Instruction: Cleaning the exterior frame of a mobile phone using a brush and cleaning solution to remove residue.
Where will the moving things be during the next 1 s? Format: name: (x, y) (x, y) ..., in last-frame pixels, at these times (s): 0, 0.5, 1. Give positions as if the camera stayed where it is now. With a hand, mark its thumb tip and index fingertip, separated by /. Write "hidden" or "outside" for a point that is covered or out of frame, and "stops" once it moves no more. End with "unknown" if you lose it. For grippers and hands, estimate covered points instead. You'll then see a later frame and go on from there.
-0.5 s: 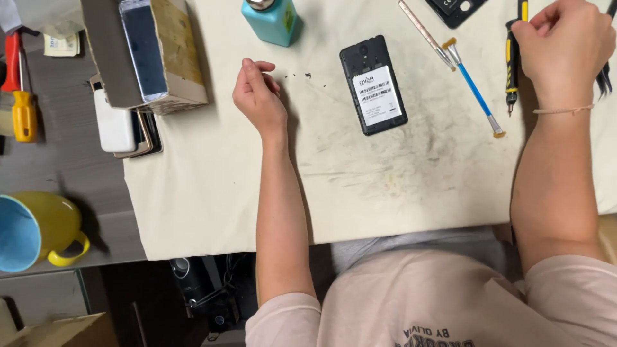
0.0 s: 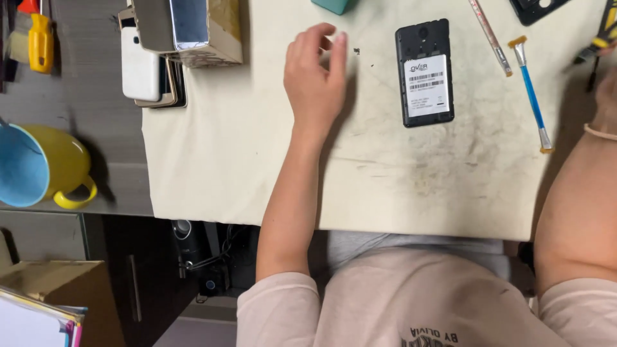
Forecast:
black and yellow screwdriver: (603, 39) (415, 43) (422, 50)
left hand: (339, 43)/(340, 41) (441, 151)/(425, 92) (441, 151)/(424, 96)
right hand: (604, 14)/(590, 38) (380, 42)/(385, 37) (389, 57)/(387, 60)

